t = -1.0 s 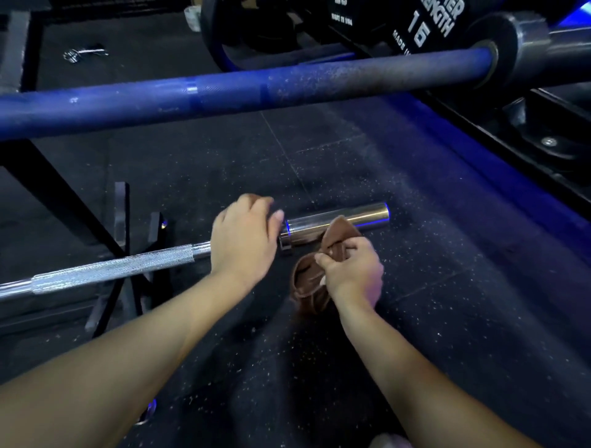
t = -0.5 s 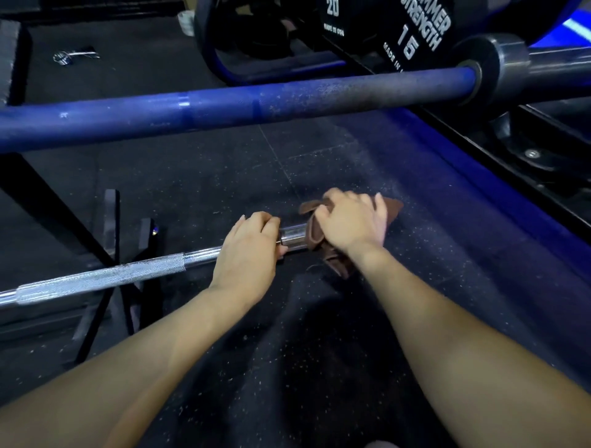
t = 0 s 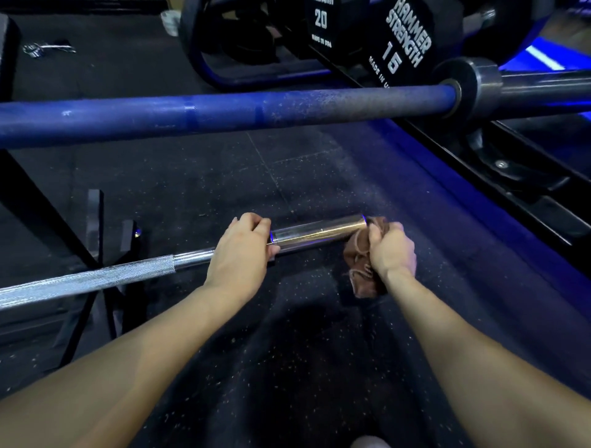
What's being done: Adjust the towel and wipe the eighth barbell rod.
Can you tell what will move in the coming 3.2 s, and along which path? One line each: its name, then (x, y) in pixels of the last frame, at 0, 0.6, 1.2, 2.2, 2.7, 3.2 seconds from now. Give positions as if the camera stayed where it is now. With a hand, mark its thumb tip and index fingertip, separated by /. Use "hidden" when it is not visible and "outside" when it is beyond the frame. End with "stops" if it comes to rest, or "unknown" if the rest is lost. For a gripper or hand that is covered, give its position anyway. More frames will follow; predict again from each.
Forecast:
brown towel: (364, 256) (382, 274) outside hidden hidden outside
left hand: (273, 240)/(264, 217) (384, 288)/(356, 267) outside unknown
right hand: (373, 224)/(383, 234) (409, 248)/(406, 254) outside unknown

